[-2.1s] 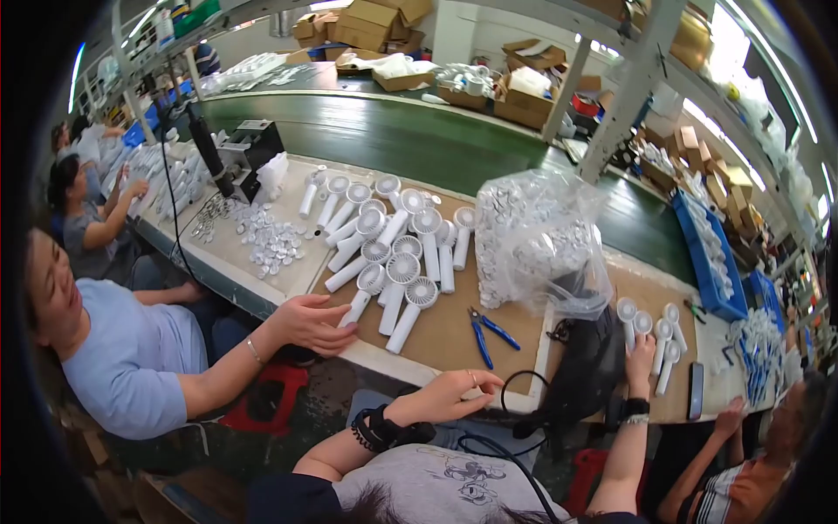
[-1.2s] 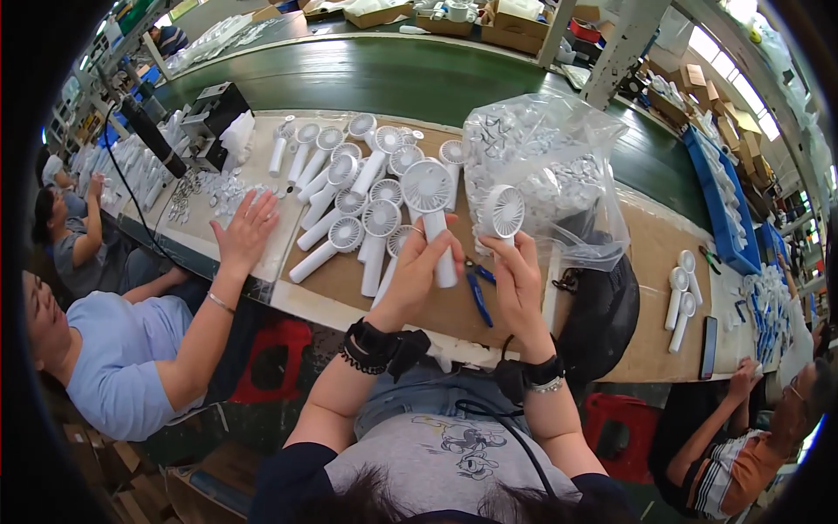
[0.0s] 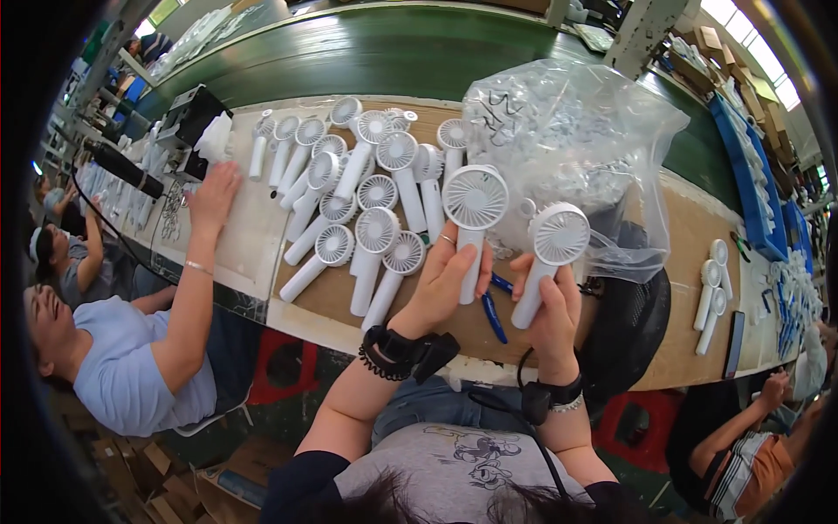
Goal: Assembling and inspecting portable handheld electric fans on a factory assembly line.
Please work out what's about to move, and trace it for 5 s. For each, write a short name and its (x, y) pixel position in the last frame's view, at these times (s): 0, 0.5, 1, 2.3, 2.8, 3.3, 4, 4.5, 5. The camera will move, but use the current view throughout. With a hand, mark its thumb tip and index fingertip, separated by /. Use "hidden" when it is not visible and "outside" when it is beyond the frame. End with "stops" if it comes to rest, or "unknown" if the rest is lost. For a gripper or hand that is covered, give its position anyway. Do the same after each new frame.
white handheld fan: (473, 225) (465, 222) (464, 226) (465, 229) (465, 231) (463, 237) stops
white handheld fan: (550, 258) hidden hidden (547, 261) (548, 261) (551, 265) (550, 269) (539, 271) (546, 269)
left hand: (471, 243)/(482, 217) (467, 242)/(475, 211) (465, 243)/(474, 215) (466, 244)/(479, 227) (465, 245)/(477, 229) (464, 252)/(481, 239) stops

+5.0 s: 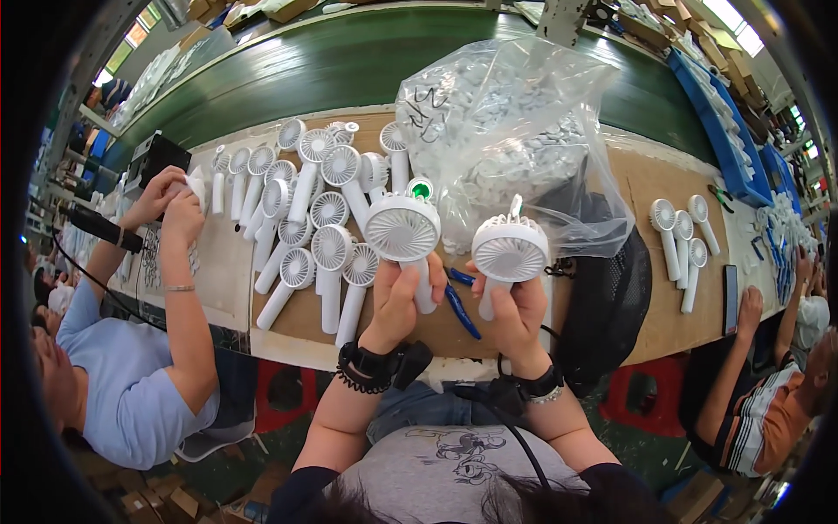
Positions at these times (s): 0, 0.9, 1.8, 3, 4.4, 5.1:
white handheld fan: (409, 246) (402, 244) (407, 240) (414, 238) (354, 299) (223, 232)
white handheld fan: (505, 262) (508, 257) (506, 254) (500, 254) (374, 269) (221, 222)
left hand: (413, 263)/(434, 237) (417, 258)/(426, 237) (419, 257)/(430, 239) (423, 260)/(433, 229) (414, 290)/(386, 247) (236, 227)/(222, 212)
right hand: (494, 287)/(491, 253) (508, 274)/(500, 242) (502, 274)/(491, 247) (496, 281)/(486, 246) (404, 318)/(429, 233) (589, 338)/(597, 304)

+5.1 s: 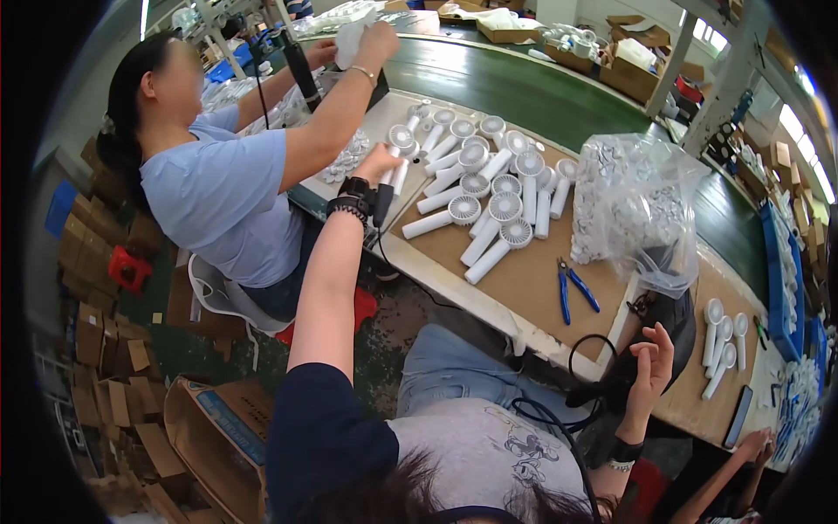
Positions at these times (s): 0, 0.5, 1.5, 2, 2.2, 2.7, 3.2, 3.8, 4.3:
white handheld fan: (393, 153) (377, 153) (376, 164) stops
white handheld fan: (711, 327) (711, 327) (749, 297) (594, 244) (564, 224) (562, 226) (561, 232) stops
white handheld fan: (720, 342) (722, 339) (757, 290) (617, 235) (602, 244) (600, 261) (598, 274) stops
left hand: (405, 163)/(394, 148) (381, 166)/(371, 150) (529, 257)/(538, 220) (600, 269)/(598, 238) (573, 233)/(576, 219) (564, 233)/(572, 221) (563, 242)/(573, 234) stops
right hand: (645, 349)/(657, 325) (716, 345)/(728, 335) (731, 316)/(740, 311) (589, 267)/(605, 241) (583, 271)/(590, 245) (603, 270)/(622, 253) (599, 271)/(600, 254) stops

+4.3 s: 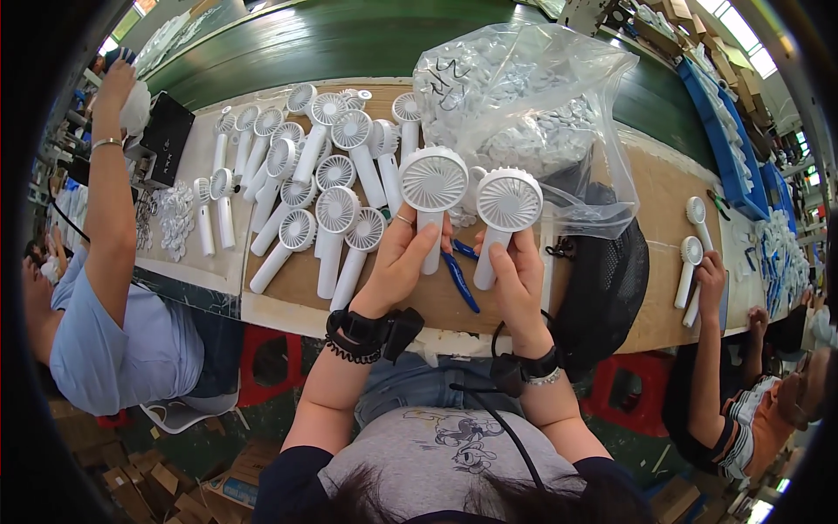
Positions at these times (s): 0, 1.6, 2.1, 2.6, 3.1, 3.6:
white handheld fan: (432, 204) hidden hidden hidden (402, 220) (415, 209)
white handheld fan: (503, 223) (505, 226) (506, 228) (504, 226) (530, 233) (518, 232)
right hand: (496, 245)/(496, 211) (503, 241)/(496, 216) (504, 242)/(495, 218) (501, 240)/(495, 216) (515, 249)/(508, 224) (511, 246)/(505, 221)

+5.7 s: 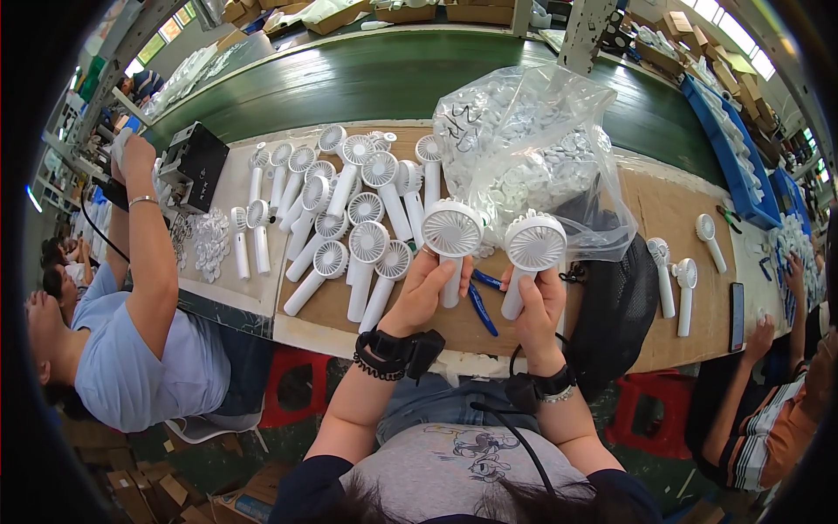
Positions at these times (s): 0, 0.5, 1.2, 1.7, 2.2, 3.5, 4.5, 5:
white handheld fan: (452, 248) (450, 248) (448, 248) (452, 247) (459, 245) (248, 197) (273, 202) (270, 207)
white handheld fan: (529, 259) (529, 260) (525, 260) (519, 259) (523, 255) (215, 211) (255, 208) (259, 228)
white handheld fan: (663, 274) (663, 274) (663, 274) (663, 274) (663, 274) (663, 274) (663, 274) (651, 259)
white handheld fan: (686, 291) (686, 291) (686, 291) (686, 291) (686, 291) (686, 291) (686, 291) (679, 273)
right hand: (525, 275)/(518, 252) (525, 276)/(519, 252) (520, 278)/(517, 249) (513, 279)/(512, 246) (516, 276)/(514, 246) (491, 324)/(493, 279) (675, 312)/(683, 304) (655, 289)/(669, 285)

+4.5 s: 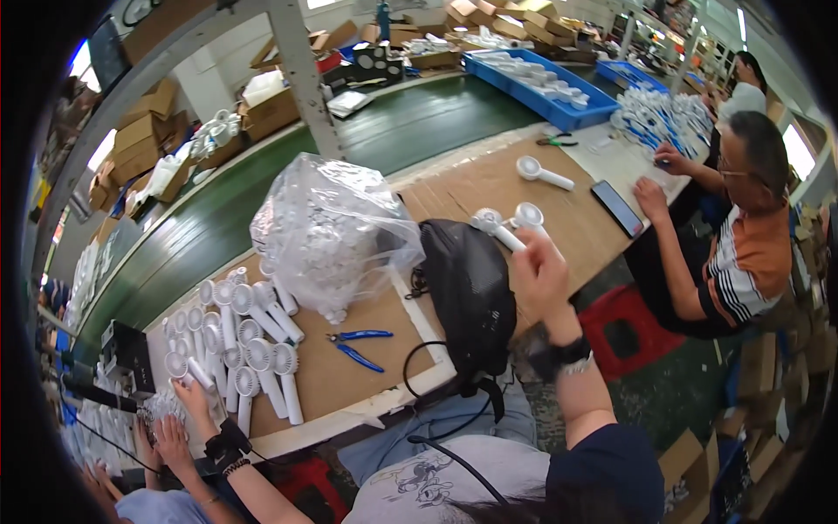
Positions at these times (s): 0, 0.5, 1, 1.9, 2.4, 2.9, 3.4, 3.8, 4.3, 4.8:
white handheld fan: (498, 229) (496, 227) (401, 270) (298, 309) (304, 313) (304, 314) (306, 315) (308, 315) (306, 319) (313, 315)
white handheld fan: (532, 223) (525, 220) (414, 260) (351, 288) (356, 293) (364, 290) (363, 290) (364, 290) stops
left hand: (191, 377)/(177, 369) (191, 390)/(168, 379) (343, 355)/(338, 322) (298, 317)/(297, 302) (304, 323)/(305, 309) (304, 325)/(305, 310) (306, 327)/(308, 314) (307, 326)/(308, 311) (304, 329)/(309, 316) (309, 325)/(312, 308)
right hand: (513, 257)/(517, 246) (513, 248)/(526, 235) (427, 313)/(419, 288) (349, 317)/(355, 268) (359, 309)/(361, 266) (366, 304)/(367, 261) (365, 306)/(369, 263) (366, 305)/(370, 263) (369, 304)/(368, 271) (369, 304)/(364, 275)

